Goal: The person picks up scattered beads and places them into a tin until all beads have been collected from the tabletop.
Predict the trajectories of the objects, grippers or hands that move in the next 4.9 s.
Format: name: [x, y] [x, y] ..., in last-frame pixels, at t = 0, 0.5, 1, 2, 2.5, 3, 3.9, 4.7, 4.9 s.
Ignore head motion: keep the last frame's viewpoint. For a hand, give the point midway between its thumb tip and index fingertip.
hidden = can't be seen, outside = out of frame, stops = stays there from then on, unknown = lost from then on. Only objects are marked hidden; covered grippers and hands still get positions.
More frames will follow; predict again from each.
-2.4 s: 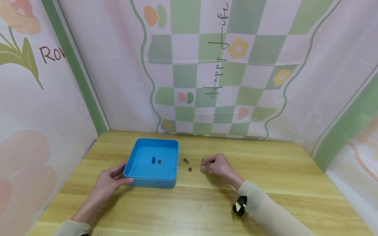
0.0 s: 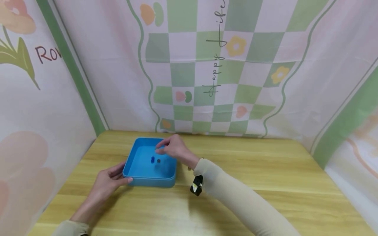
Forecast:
clear yellow-green glass bead: [156, 151] [151, 152] [148, 154] [147, 156] [149, 161] stops
right hand: [164, 150] [159, 151] [155, 153] [155, 153] [172, 148] [199, 149] [210, 157] stops

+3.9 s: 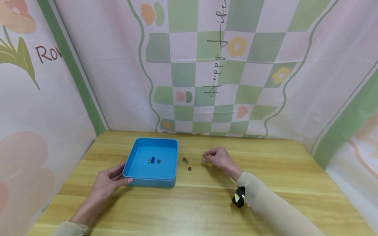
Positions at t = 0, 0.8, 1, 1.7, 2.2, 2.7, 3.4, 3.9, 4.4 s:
clear green glass bead: [203, 159] [202, 160] [202, 160] [202, 160] [202, 160] [198, 156] [185, 148] [172, 145] [164, 145]
right hand: [210, 158] [210, 160] [210, 160] [210, 161] [210, 161] [206, 156] [192, 149] [180, 145] [172, 145]

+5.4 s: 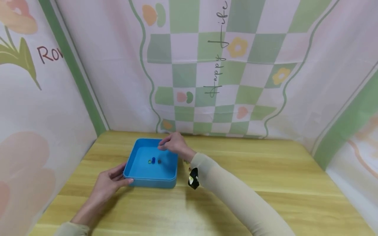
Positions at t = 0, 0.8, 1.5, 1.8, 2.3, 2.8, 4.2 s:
clear green glass bead: [159, 147] [157, 161] stops
reddish-brown glass bead: [190, 169] [190, 169] [190, 169] [190, 169] [190, 169] [190, 170] [184, 158]
right hand: [167, 146] [186, 148] [199, 162] [199, 166] [198, 169] [197, 170] [193, 159]

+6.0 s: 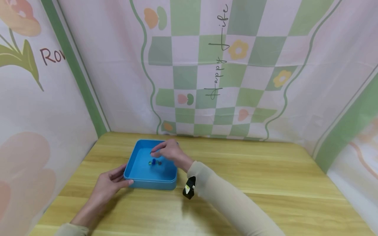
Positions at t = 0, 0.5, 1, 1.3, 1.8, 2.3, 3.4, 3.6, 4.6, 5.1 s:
reddish-brown glass bead: [152, 153] [153, 173] stops
clear green glass bead: [188, 164] [188, 164] [188, 164] [188, 164] [188, 164] [188, 163] [188, 163] [188, 161] [179, 150] [170, 148]
right hand: [160, 153] [162, 151] [182, 148] [191, 153] [195, 159] [195, 163] [196, 164] [196, 162] [187, 150] [178, 148]

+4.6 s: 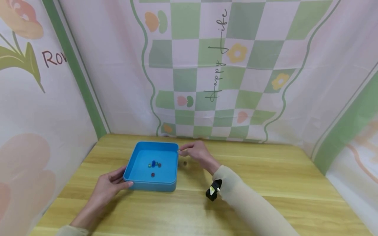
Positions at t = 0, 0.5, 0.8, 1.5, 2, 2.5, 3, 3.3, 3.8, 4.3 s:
clear green glass bead: [179, 151] [169, 149] [163, 150] [152, 153] [147, 155] [144, 158] [146, 167] stops
right hand: [187, 152] [177, 149] [171, 150] [160, 153] [155, 155] [152, 157] [167, 148] [182, 149] [191, 156] [193, 160]

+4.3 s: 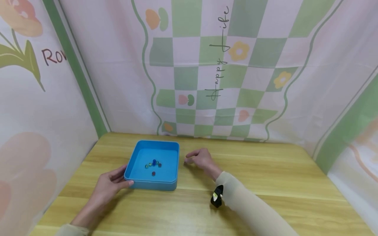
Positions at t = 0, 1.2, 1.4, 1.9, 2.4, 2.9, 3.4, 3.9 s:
dark brown glass bead: [185, 162] [184, 162] [185, 162] [184, 159] [180, 154] [173, 149] [164, 147] [159, 147]
right hand: [194, 159] [192, 162] [192, 163] [191, 160] [187, 154] [182, 150] [172, 147] [168, 147]

